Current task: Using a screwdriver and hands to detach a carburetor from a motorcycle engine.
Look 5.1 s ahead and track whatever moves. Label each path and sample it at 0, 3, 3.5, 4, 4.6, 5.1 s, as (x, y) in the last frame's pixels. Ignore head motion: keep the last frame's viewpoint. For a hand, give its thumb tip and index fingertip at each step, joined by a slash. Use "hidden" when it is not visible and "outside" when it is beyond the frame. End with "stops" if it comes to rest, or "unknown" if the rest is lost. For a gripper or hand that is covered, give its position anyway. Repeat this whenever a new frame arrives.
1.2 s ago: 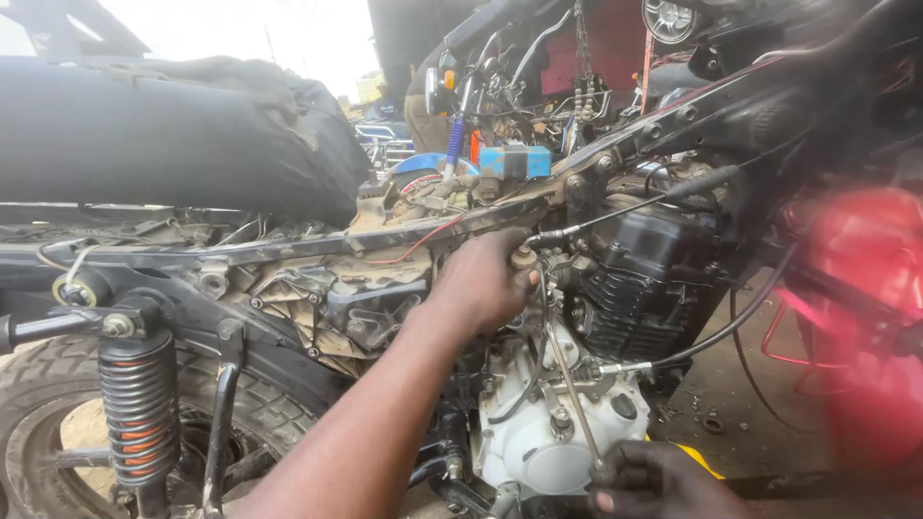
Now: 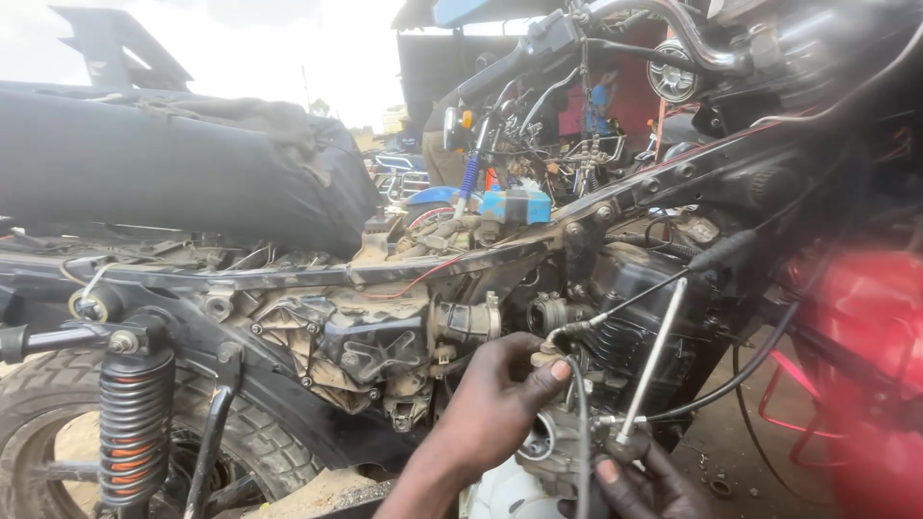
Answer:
metal carburetor: (555, 425) (514, 337) (522, 339) (531, 347) (531, 359) (528, 356)
long screwdriver with dark handle: (639, 392) (583, 476) (585, 473) (611, 471) (572, 497) (601, 473)
left hand: (573, 361)/(558, 365) (540, 336)/(529, 321) (539, 333)/(532, 317) (558, 355)/(546, 340) (558, 364)/(543, 327) (547, 350)/(549, 346)
right hand: (601, 469)/(608, 448) outside outside outside outside (601, 516)/outside

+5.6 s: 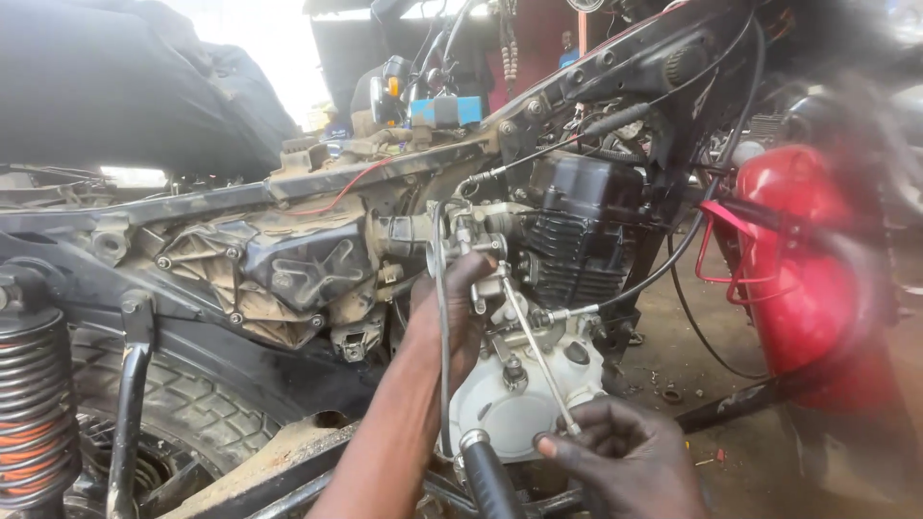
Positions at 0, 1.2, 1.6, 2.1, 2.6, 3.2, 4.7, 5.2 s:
metal carburetor: (473, 259) (510, 279) (520, 270) (517, 255) (517, 246) (508, 246) (511, 258) (505, 249)
long screwdriver with dark handle: (554, 386) (570, 372) (578, 394) (602, 389) (554, 381) (535, 387) hidden hidden
left hand: (500, 259)/(489, 255) (519, 235)/(526, 254) (515, 217)/(532, 242) (505, 202)/(522, 211) (500, 186)/(516, 219) (453, 195)/(518, 222) (487, 215)/(494, 240) (444, 212)/(510, 236)
right hand: (539, 443)/(562, 425) (573, 385)/(556, 399) (571, 416)/(568, 427) (540, 461)/(561, 386) (569, 450)/outside (560, 448)/(550, 511) unknown

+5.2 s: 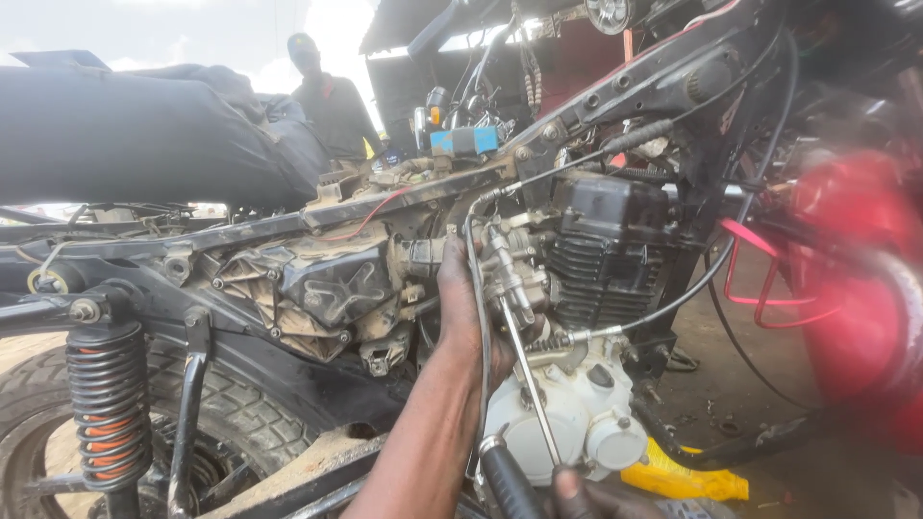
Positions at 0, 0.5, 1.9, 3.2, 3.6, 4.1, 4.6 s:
metal carburetor: (511, 271) (507, 269) (525, 287) (517, 286) (518, 283) (521, 278) (518, 272)
long screwdriver with dark handle: hidden (558, 398) (568, 422) (570, 413) (587, 410) (586, 404) (593, 403)
left hand: (450, 237)/(515, 258) (459, 231)/(518, 251) (500, 243)/(534, 260) (499, 250)/(527, 263) (503, 249)/(525, 265) (496, 237)/(527, 256) (515, 239)/(530, 251)

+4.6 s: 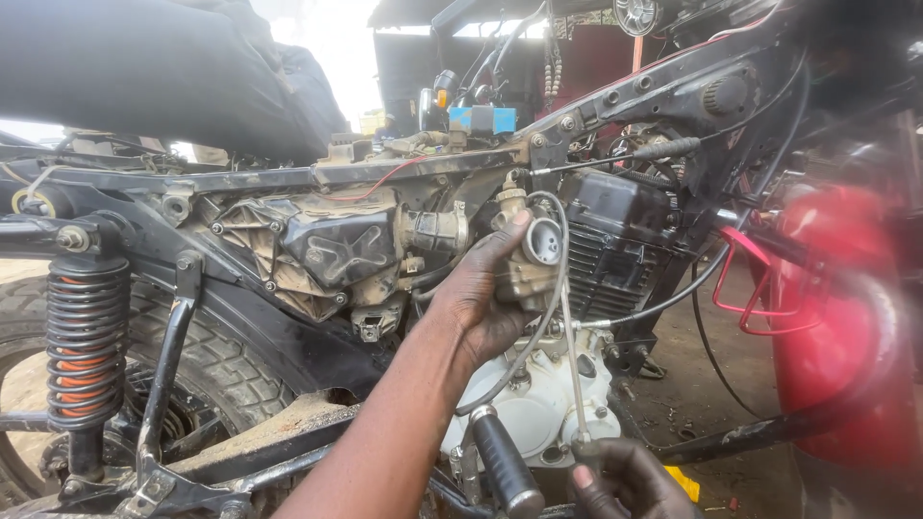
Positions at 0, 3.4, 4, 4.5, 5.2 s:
metal carburetor: (528, 254) (532, 278) stops
long screwdriver with dark handle: (577, 392) (527, 421) (529, 423) (531, 427) (538, 422)
left hand: (531, 220)/(541, 235) (543, 237)/(546, 268) (534, 239)/(540, 266) (529, 237)/(544, 267) (530, 235)/(547, 264)
right hand: (579, 469)/(584, 450) (538, 503)/(531, 473) (546, 504)/(531, 471) (545, 509)/(532, 475) (565, 500)/(528, 475)

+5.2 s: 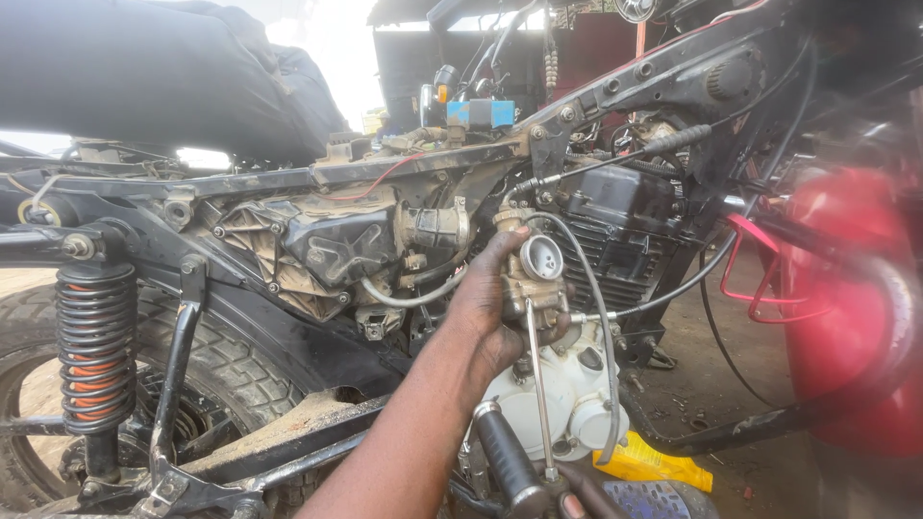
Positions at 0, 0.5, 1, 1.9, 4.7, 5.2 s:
long screwdriver with dark handle: (544, 415) (554, 404) (564, 399) (559, 403) hidden hidden
left hand: (529, 229)/(548, 257) (529, 228)/(544, 252) (531, 227)/(549, 255) (537, 224)/(546, 256) (546, 241)/(523, 266) (563, 246)/(524, 270)
right hand: (572, 492)/(535, 468) (572, 483)/(561, 445) (571, 481)/(584, 439) (587, 469)/(546, 488) unknown

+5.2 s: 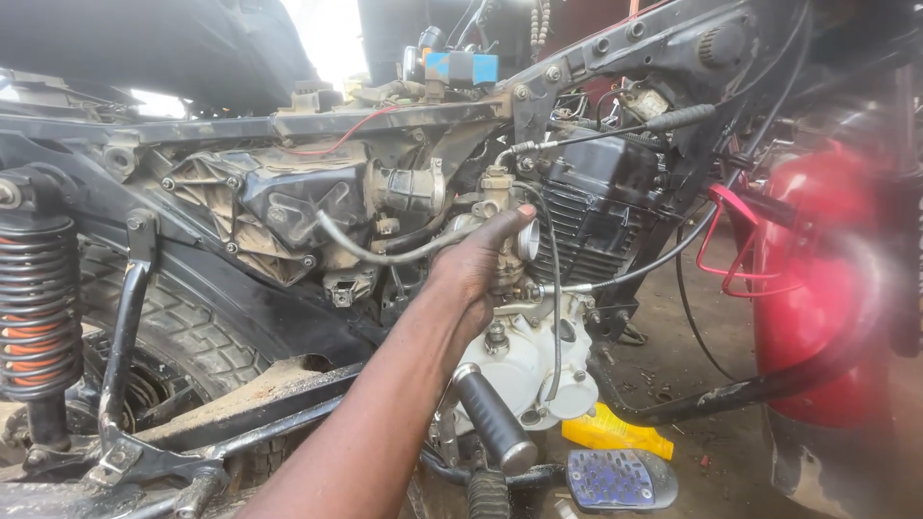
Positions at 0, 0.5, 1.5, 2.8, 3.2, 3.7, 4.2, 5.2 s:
long screwdriver with dark handle: hidden (552, 402) (529, 361) (540, 358) (528, 352) (531, 351) (531, 345) (530, 322)
left hand: (536, 214)/(496, 240) (535, 202)/(528, 204) (528, 189)/(522, 194) (538, 200)/(534, 214) (532, 200)/(529, 217) (537, 209)/(535, 220) (538, 213)/(533, 224) (544, 209)/(534, 230)

